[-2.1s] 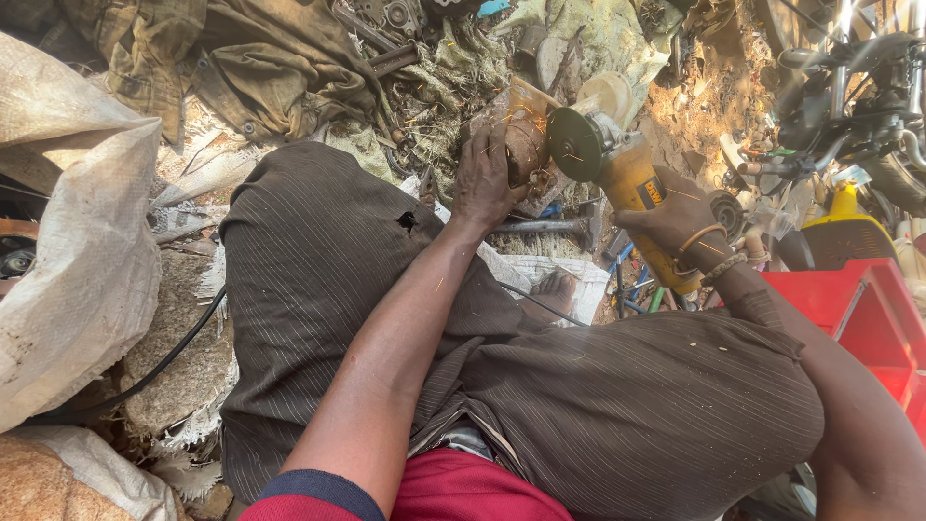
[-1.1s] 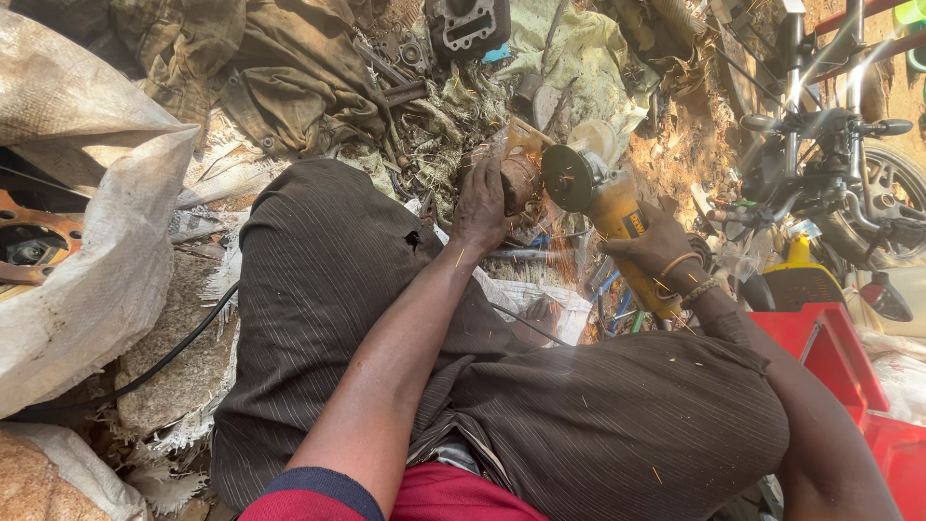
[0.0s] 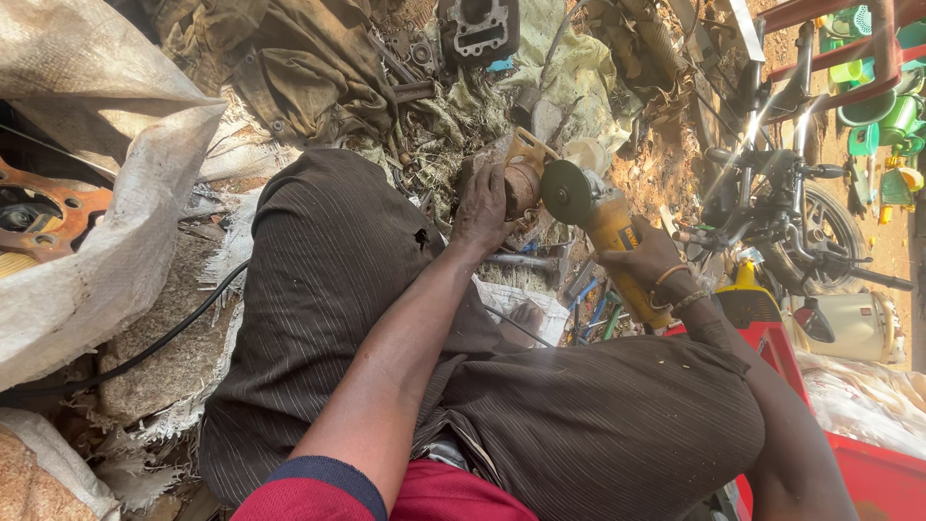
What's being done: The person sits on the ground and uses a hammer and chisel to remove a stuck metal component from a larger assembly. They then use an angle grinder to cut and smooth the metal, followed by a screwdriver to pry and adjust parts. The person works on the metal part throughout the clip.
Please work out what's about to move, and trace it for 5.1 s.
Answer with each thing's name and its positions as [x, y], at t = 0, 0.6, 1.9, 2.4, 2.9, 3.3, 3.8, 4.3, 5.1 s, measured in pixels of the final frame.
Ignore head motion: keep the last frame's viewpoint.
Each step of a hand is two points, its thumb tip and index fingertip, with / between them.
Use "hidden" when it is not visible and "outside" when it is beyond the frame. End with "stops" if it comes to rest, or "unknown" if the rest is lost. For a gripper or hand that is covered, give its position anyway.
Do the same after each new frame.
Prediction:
left hand: [516, 227]/[497, 161] [516, 226]/[497, 162] [630, 328]/[662, 257] [629, 347]/[663, 281] [632, 345]/[663, 281] [631, 330]/[654, 267] [634, 331]/[659, 268] [634, 319]/[655, 257] [635, 322]/[658, 255]
right hand: [598, 260]/[620, 239] [600, 260]/[620, 237] [623, 256]/[630, 229] [622, 252]/[627, 232] [626, 245]/[627, 231] [631, 239]/[629, 229] [625, 249]/[628, 234] [625, 255]/[630, 234] [636, 252]/[635, 240]

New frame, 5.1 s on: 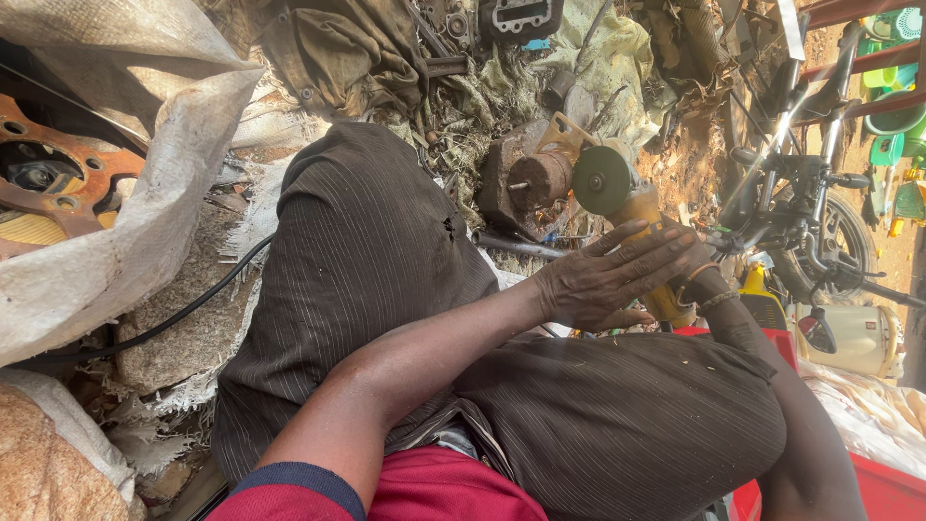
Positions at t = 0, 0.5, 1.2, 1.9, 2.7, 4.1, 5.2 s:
yellow angle grinder: [635, 211] [635, 212] [632, 213] [656, 234] [685, 247] [639, 221] [642, 214]
rusty metal assembly with white shaft: [557, 159] [557, 159] [557, 159] [557, 159] [582, 169] [563, 159] [563, 156]
left hand: [653, 325]/[687, 259] [655, 327]/[690, 262] [657, 330]/[693, 261] [597, 185]/[580, 126] [530, 182]/[557, 151] [531, 208]/[520, 133] [535, 209]/[524, 137]
right hand: [650, 253]/[651, 240] [648, 249]/[644, 239] [643, 254]/[642, 243] [643, 263]/[655, 250] [667, 263]/[672, 252] [623, 252]/[640, 233] [621, 248]/[646, 231]

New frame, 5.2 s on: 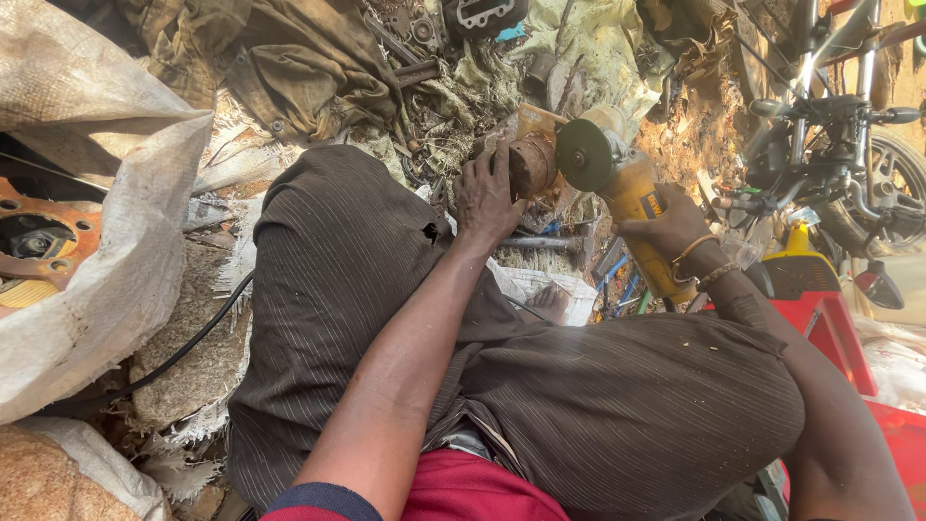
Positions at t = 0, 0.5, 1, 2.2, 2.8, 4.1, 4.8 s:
left hand: [527, 206]/[500, 138] [545, 147]/[499, 86] [546, 150]/[501, 83] [550, 150]/[507, 83] [555, 155]/[515, 85] [550, 146]/[508, 76] [550, 148]/[508, 78]

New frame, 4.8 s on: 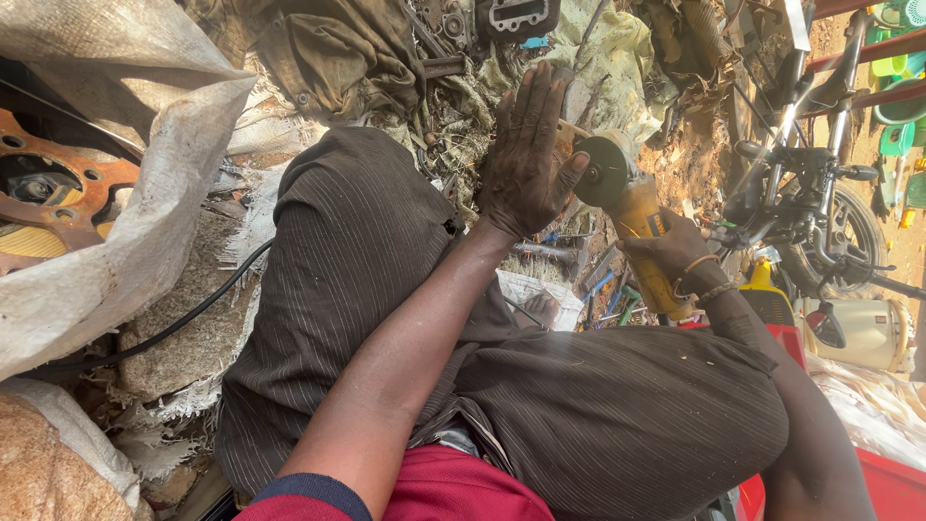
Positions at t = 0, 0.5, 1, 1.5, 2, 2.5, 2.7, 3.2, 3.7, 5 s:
yellow angle grinder: [637, 211] [634, 212] [645, 223] [683, 240] [755, 251] [732, 272] [683, 266] [628, 265] [624, 269] [628, 260]
rusty metal assembly with white shaft: [567, 142] [567, 142] [567, 142] [571, 167] [603, 184] [603, 184] [603, 184] [603, 184] [590, 179] [585, 159]
left hand: [585, 158]/[553, 81] [584, 156]/[553, 80] [568, 141]/[534, 77] [534, 212]/[537, 138] [632, 270]/[615, 242] [675, 331]/[638, 296] [657, 338]/[624, 312] [524, 220]/[551, 139] [523, 216]/[544, 136] [538, 181]/[526, 178]
right hand: [623, 247]/[640, 231] [622, 246]/[639, 230] [633, 255]/[644, 236] [667, 259]/[671, 249] [748, 260]/[740, 251] [731, 277]/[715, 268] [659, 271]/[667, 270] [609, 273]/[614, 271] [609, 285]/[623, 285] [595, 194]/[594, 181]

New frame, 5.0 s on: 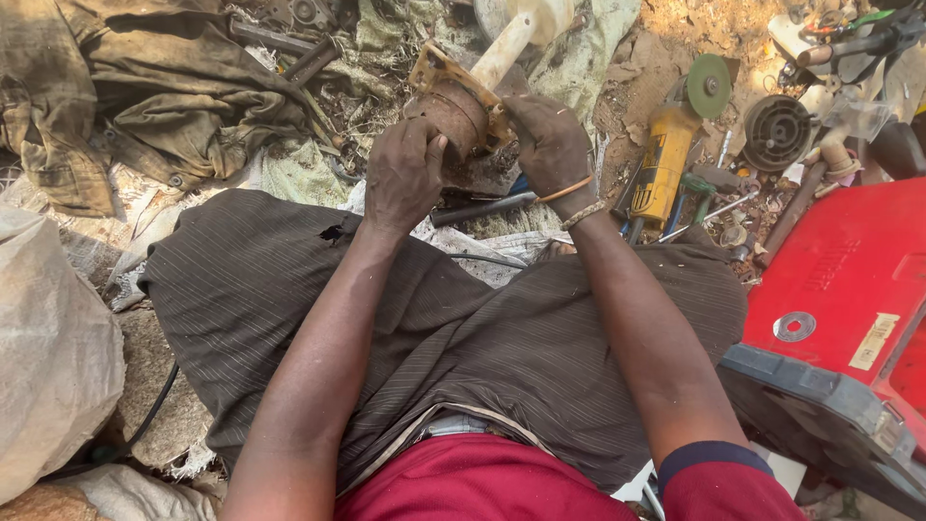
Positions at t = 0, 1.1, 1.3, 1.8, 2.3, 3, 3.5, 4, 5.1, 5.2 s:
rusty metal assembly with white shaft: [470, 90] [471, 91] [470, 92] [467, 94] [461, 96] [445, 87] [455, 89] [448, 83] [451, 113] [456, 95]
steel-handled hammer: [499, 205] [533, 200] [530, 196] [542, 212] [533, 215] [477, 76] [494, 148] [470, 181] [472, 184] [483, 184]
left hand: [440, 140]/[429, 143] [464, 167]/[406, 84] [465, 170]/[403, 81] [461, 168]/[398, 82] [457, 165]/[390, 94] [448, 160]/[386, 96] [453, 165]/[398, 99] [464, 158]/[389, 91] [465, 170]/[412, 103] [460, 171]/[409, 109]
right hand: [512, 116]/[504, 102] [511, 192]/[514, 198] [517, 185]/[524, 195] [533, 184]/[537, 188] [531, 247]/[565, 194] [494, 169]/[518, 117] [506, 172]/[509, 178] [486, 200]/[489, 185] [482, 193]/[490, 222] [493, 213]/[498, 244]

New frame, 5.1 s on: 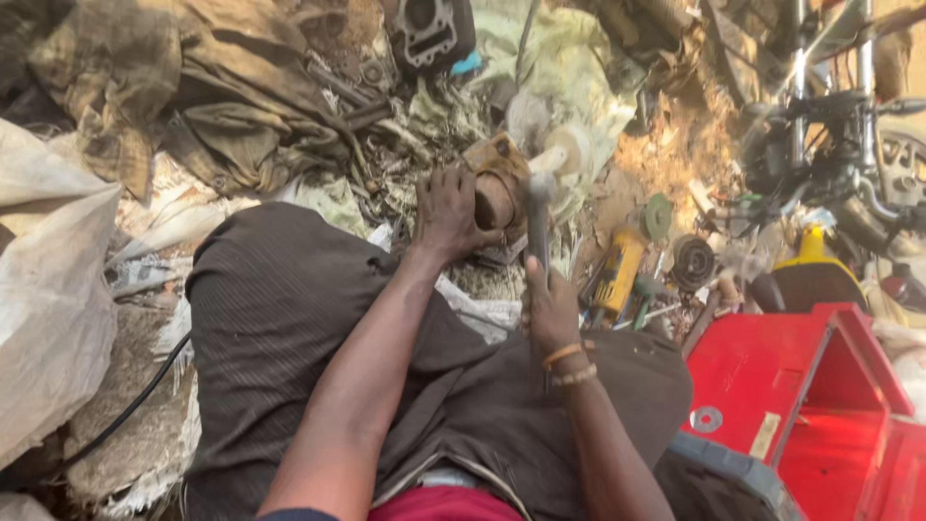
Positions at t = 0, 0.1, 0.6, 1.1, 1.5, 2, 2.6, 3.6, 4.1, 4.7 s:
rusty metal assembly with white shaft: [512, 182] [519, 170] [528, 178] [526, 178] [528, 192] [533, 190] [538, 190] [533, 186] [551, 161] [551, 161]
steel-handled hammer: [538, 246] [555, 248] [613, 239] [554, 242] [602, 241] [650, 245] [529, 327] [482, 332] [492, 319] [472, 291]
left hand: [508, 230]/[481, 165] [502, 230]/[475, 169] [517, 231]/[481, 162] [506, 240]/[486, 170] [504, 239]/[484, 174] [510, 243]/[491, 176] [508, 247]/[526, 189] [533, 199]/[530, 193] [548, 274]/[546, 245] [498, 298]/[490, 297]
right hand: [536, 255]/[531, 280] [548, 273]/[539, 300] [607, 265]/[578, 283] [542, 256]/[539, 279] [577, 258]/[565, 277] [606, 267]/[586, 271] [511, 334]/[511, 337] [458, 344]/[464, 330] [736, 411]/[722, 392] [613, 333]/[615, 327]

